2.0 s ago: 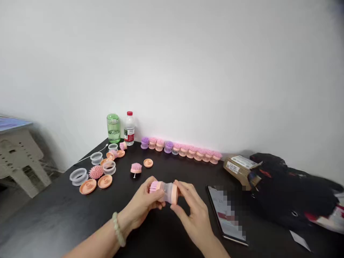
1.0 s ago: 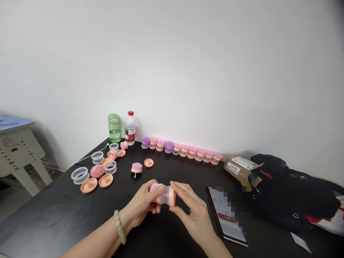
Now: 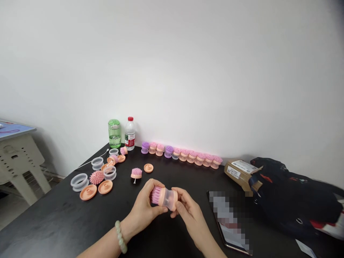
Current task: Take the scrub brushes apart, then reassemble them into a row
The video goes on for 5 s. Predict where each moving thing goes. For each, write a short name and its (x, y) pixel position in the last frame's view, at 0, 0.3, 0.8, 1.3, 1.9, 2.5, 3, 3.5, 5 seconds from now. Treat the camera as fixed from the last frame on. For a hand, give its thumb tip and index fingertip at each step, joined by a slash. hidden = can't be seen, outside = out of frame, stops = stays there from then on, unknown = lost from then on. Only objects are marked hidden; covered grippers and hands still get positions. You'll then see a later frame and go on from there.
assembled pink scrub brush: (165, 198) (164, 200) (167, 200) (164, 198) (163, 203) (168, 206) (168, 208) (167, 204) (169, 207)
left hand: (170, 209)/(164, 191) (172, 212)/(164, 193) (171, 213)/(164, 195) (170, 201)/(163, 197) (167, 194)/(162, 203) (172, 221)/(167, 201) (171, 214)/(173, 203) (169, 208)/(166, 196) (174, 222)/(171, 203)
right hand: (173, 198)/(169, 193) (172, 198)/(169, 203) (178, 191)/(168, 206) (168, 209)/(170, 189) (171, 212)/(169, 198) (171, 224)/(176, 204) (173, 203)/(170, 213) (170, 223)/(173, 193) (174, 201)/(173, 211)

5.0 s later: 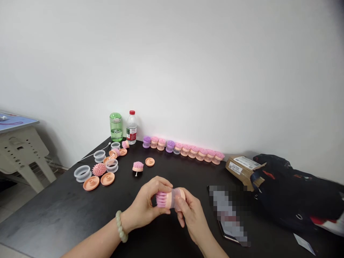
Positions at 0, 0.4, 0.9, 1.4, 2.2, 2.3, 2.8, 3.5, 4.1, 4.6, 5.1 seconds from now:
assembled pink scrub brush: (170, 199) (170, 196) (167, 191) (169, 196) (165, 187) (166, 188) (166, 189) (165, 188) (165, 191) (170, 190) (204, 169)
left hand: (174, 213)/(172, 195) (174, 207)/(174, 189) (171, 204)/(165, 179) (171, 207)/(170, 191) (170, 199)/(163, 179) (170, 199)/(163, 179) (170, 200)/(163, 180) (170, 199)/(164, 179) (163, 198)/(166, 183) (162, 199)/(170, 180) (158, 198)/(172, 185)
right hand: (175, 194)/(173, 203) (175, 190)/(172, 200) (172, 198)/(172, 179) (178, 187)/(171, 208) (176, 194)/(177, 177) (173, 195)/(178, 177) (174, 193)/(177, 178) (173, 195)/(176, 179) (172, 194)/(172, 182) (173, 198)/(171, 178) (202, 167)/(205, 163)

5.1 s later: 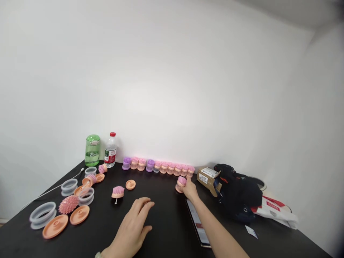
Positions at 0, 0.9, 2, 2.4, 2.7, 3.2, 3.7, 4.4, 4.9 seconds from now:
assembled pink scrub brush: (181, 184) (189, 176) stops
pink brush head with white stem: (118, 192) hidden (116, 190) (127, 196) (140, 205) (127, 202) (116, 194) (116, 194) (117, 199)
round peach brush lid: (131, 184) (131, 184) (131, 184) (141, 198) (156, 213) (156, 222) (153, 221) (153, 225) (153, 225)
clear plastic brush body: (86, 196) (86, 196) (86, 196) (86, 196) (86, 196) (86, 196) (91, 189) (98, 180) (109, 184)
left hand: (142, 224)/(155, 205) (125, 201)/(127, 186) (122, 185)/(114, 184) (131, 192)/(127, 188) (141, 198)/(142, 198) (129, 209)/(128, 194) (107, 187)/(102, 184) (99, 175)/(99, 178) (111, 184)/(105, 181)
right hand: (179, 183)/(182, 178) (181, 186)/(183, 175) (125, 187)/(130, 176) (142, 203)/(138, 192) (159, 224)/(153, 203) (159, 231)/(151, 213) (155, 233)/(151, 212) (129, 205)/(127, 187) (119, 196)/(120, 191)

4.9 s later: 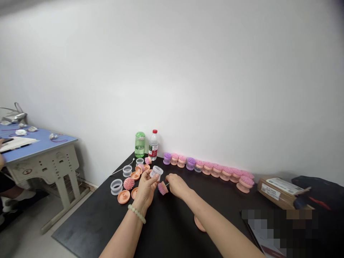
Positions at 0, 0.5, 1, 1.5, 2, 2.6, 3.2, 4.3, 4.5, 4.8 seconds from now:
pink brush head with white stem: (163, 188) (171, 200) (213, 201) (208, 209) (209, 220) (210, 211) (204, 215) (183, 195) (186, 198) (188, 199)
round peach brush lid: (199, 224) (199, 224) (199, 224) hidden hidden hidden hidden (198, 216) stops
clear plastic brush body: (156, 173) (159, 178) (189, 205) (191, 208) (192, 220) (194, 212) (190, 213) (189, 204) (192, 207) (194, 207)
left hand: (160, 174)/(154, 170) (165, 181)/(158, 172) (199, 220)/(193, 200) (205, 224)/(199, 204) (200, 208)/(203, 220) (202, 210)/(197, 207) (198, 222)/(198, 210) (193, 205)/(184, 192) (197, 211)/(187, 198) (199, 213)/(189, 199)
right hand: (164, 186)/(164, 182) (176, 203)/(168, 201) (207, 204)/(210, 195) (201, 217)/(203, 199) (203, 230)/(201, 210) (203, 219)/(205, 198) (200, 224)/(199, 199) (205, 226)/(195, 201) (206, 225)/(197, 198) (203, 223)/(200, 195)

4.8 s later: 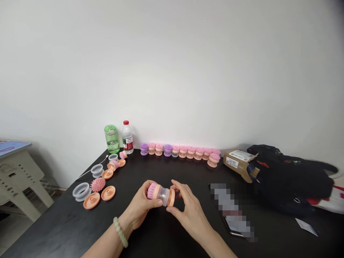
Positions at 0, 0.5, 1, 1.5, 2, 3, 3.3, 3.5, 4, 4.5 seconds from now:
left hand: (165, 202)/(159, 189) (163, 202)/(159, 190) (164, 197)/(158, 185) (163, 195)/(161, 185) (165, 200)/(160, 187) (164, 203)/(160, 185) (163, 198)/(159, 184) (162, 194)/(159, 186) (161, 189)/(159, 191) (160, 188)/(160, 192)
right hand: (173, 208)/(170, 182) (173, 204)/(172, 183) (170, 205)/(169, 186) (170, 204)/(169, 186) stops

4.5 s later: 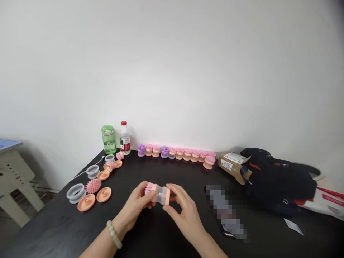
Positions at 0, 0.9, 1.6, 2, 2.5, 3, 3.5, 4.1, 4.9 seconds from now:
pink brush head with white stem: (150, 191) (151, 191) (147, 185) (151, 192) (148, 188) (151, 188) (155, 196) (138, 178) (151, 192)
round peach brush lid: (167, 196) (166, 197) (162, 192) (161, 188) (162, 184) (162, 184) (162, 184) (152, 189) (168, 200)
clear plastic brush body: (160, 194) (159, 196) (155, 191) (157, 191) (155, 188) (161, 191) (167, 198) (147, 177) (161, 192)
left hand: (157, 189)/(156, 192) (158, 192)/(155, 194) (155, 187)/(152, 181) (154, 195)/(151, 181) (156, 193)/(150, 182) (159, 191)/(155, 181) (165, 203)/(162, 193) (145, 177)/(143, 174) (162, 194)/(159, 188)
right hand: (166, 202)/(165, 187) (163, 204)/(163, 188) (215, 189)/(207, 181) (235, 200)/(223, 190) (239, 195)/(235, 188) (171, 219)/(176, 184) (165, 211)/(168, 189) (147, 196)/(149, 190) (160, 213)/(163, 189)

